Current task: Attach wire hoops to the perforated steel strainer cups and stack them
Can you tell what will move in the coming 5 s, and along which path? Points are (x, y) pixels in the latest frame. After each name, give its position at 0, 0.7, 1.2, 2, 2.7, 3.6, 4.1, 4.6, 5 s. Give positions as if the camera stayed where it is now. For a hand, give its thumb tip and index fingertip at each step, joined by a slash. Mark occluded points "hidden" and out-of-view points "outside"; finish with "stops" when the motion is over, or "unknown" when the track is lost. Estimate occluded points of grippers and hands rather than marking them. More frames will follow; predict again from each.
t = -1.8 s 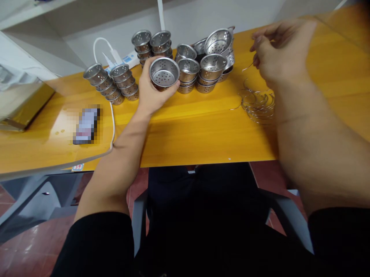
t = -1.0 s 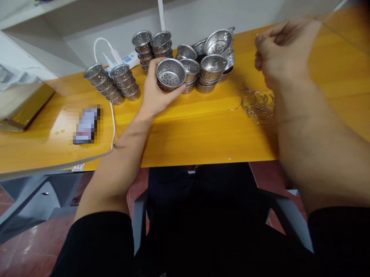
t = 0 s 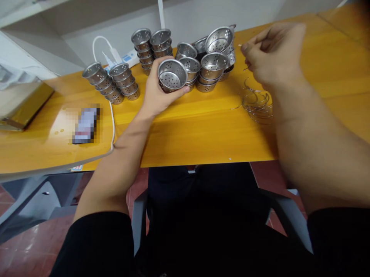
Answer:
perforated steel strainer cup: (172, 76) (184, 82) (192, 88) (190, 89) (190, 89) (194, 86) (235, 77) (229, 81) (229, 82)
curved wire hoop: (245, 55) (213, 73) (201, 79) (200, 87) (197, 89) hidden hidden hidden hidden
left hand: (186, 93)/(171, 60) (196, 93)/(183, 71) (203, 107)/(192, 78) (202, 103)/(194, 80) (201, 102)/(194, 76) (202, 102)/(191, 78) (191, 86)/(184, 81) (191, 88)/(183, 86) (191, 89)/(183, 87)
right hand: (235, 51)/(242, 53) (196, 72)/(208, 71) (189, 82)/(199, 82) (203, 97)/(203, 88) (200, 98)/(198, 88) (200, 100)/(205, 92) (239, 85)/(247, 80) (232, 93)/(239, 87) (232, 93)/(237, 86)

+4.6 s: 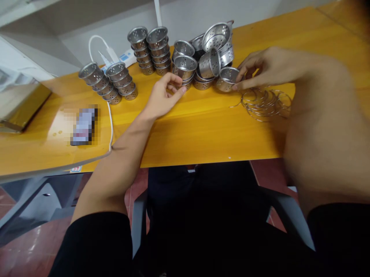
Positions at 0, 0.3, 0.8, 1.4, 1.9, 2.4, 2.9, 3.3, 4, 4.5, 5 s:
perforated steel strainer cup: (117, 72) (117, 72) (121, 69) (125, 66) (126, 67) (127, 69) (127, 70) (128, 69) (125, 67) (121, 67) (120, 65)
stack of steel strainer cups: (125, 86) (125, 86) (125, 86) (132, 77) (136, 82) (136, 84) stops
left hand: (189, 86)/(181, 85) (189, 88)/(181, 86) (144, 76)/(135, 48) (147, 75)/(131, 60) (166, 80)/(147, 72) unknown
right hand: (231, 91)/(238, 85) (231, 91)/(235, 84) (230, 70)/(243, 68) (243, 59)/(251, 61) (243, 56)/(252, 59) (243, 55)/(251, 58) (241, 55)/(246, 62) (241, 57)/(248, 62) (242, 57)/(248, 62) (244, 56)/(251, 61) (246, 91)/(252, 87)

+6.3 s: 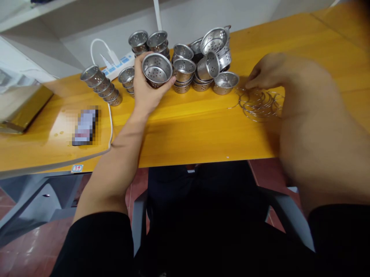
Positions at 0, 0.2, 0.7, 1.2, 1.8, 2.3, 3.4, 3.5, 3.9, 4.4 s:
perforated steel strainer cup: (157, 70) (156, 70) (161, 74) (180, 81) (185, 84) (185, 84) (185, 89) (186, 89) (186, 89) (184, 86)
curved wire hoop: (243, 90) (245, 83) (283, 19) (242, 45) (195, 75) (193, 75) (190, 91) (190, 91) (188, 90) hidden
left hand: (169, 78)/(152, 50) (170, 77)/(151, 48) (175, 83)/(159, 59) (194, 99)/(178, 68) (199, 97)/(185, 70) (198, 98)/(185, 71) (195, 102)/(190, 80) (196, 102)/(190, 80) (193, 104)/(190, 81) (188, 103)/(184, 76)
right hand: (245, 86)/(250, 87) (247, 87)/(247, 82) (278, 34)/(269, 35) unknown

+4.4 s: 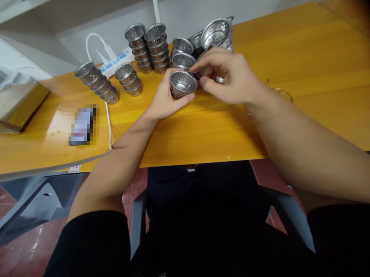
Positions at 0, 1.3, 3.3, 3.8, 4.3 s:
perforated steel strainer cup: (183, 83) hidden (233, 69) stops
left hand: (188, 101)/(183, 72) (177, 87)/(172, 60) (185, 122)/(163, 99) (141, 78)/(121, 69) (138, 75)/(122, 66)

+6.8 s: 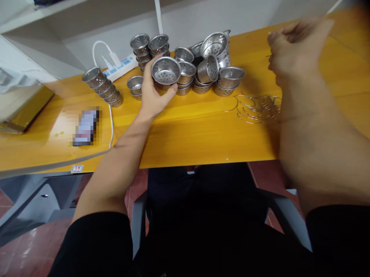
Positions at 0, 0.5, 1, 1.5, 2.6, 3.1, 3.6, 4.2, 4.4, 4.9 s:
perforated steel strainer cup: (166, 72) (165, 77) (165, 77) (167, 75) (172, 82) (171, 81) (173, 84) (176, 86) stops
curved wire hoop: (270, 48) (265, 51) (266, 50) (262, 49) (192, 59) (188, 70) (182, 66) (185, 79) (187, 80) (187, 77)
left hand: (182, 83)/(166, 56) (183, 89)/(163, 65) (178, 88)/(163, 61) (182, 92)/(164, 62) (183, 95)/(171, 67) (186, 94)/(172, 69) (187, 98)/(175, 72) (189, 99)/(178, 75) (189, 105)/(179, 76) (187, 101)/(178, 73)
right hand: (267, 36)/(276, 36) (263, 40)/(270, 47) (266, 42)/(270, 41) (265, 37)/(266, 37) (186, 57)/(188, 56) (179, 63)/(188, 69) (176, 70)/(187, 74) (173, 79)/(184, 79) stops

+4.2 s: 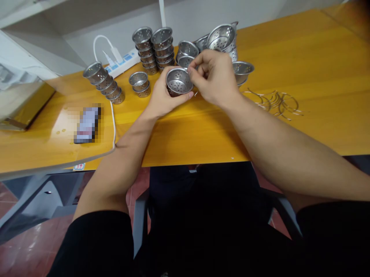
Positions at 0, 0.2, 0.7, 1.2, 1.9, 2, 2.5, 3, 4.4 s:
curved wire hoop: (190, 74) (192, 75) (191, 72) (191, 74) (189, 73) (184, 75) (181, 83) (181, 80) hidden
left hand: (193, 96)/(182, 71) (192, 101)/(182, 71) (190, 97)/(181, 68) (191, 103)/(180, 71) (191, 102)/(183, 73) (186, 94)/(182, 73) (189, 95)/(182, 71) (186, 96)/(179, 69) unknown
right hand: (177, 74)/(188, 75) (176, 75)/(189, 76) (178, 73)/(190, 74) (176, 73)/(189, 76) (176, 74)/(189, 75) (177, 71)/(186, 76) (179, 87)/(188, 80) (176, 79)/(183, 76) (183, 72)/(182, 65)

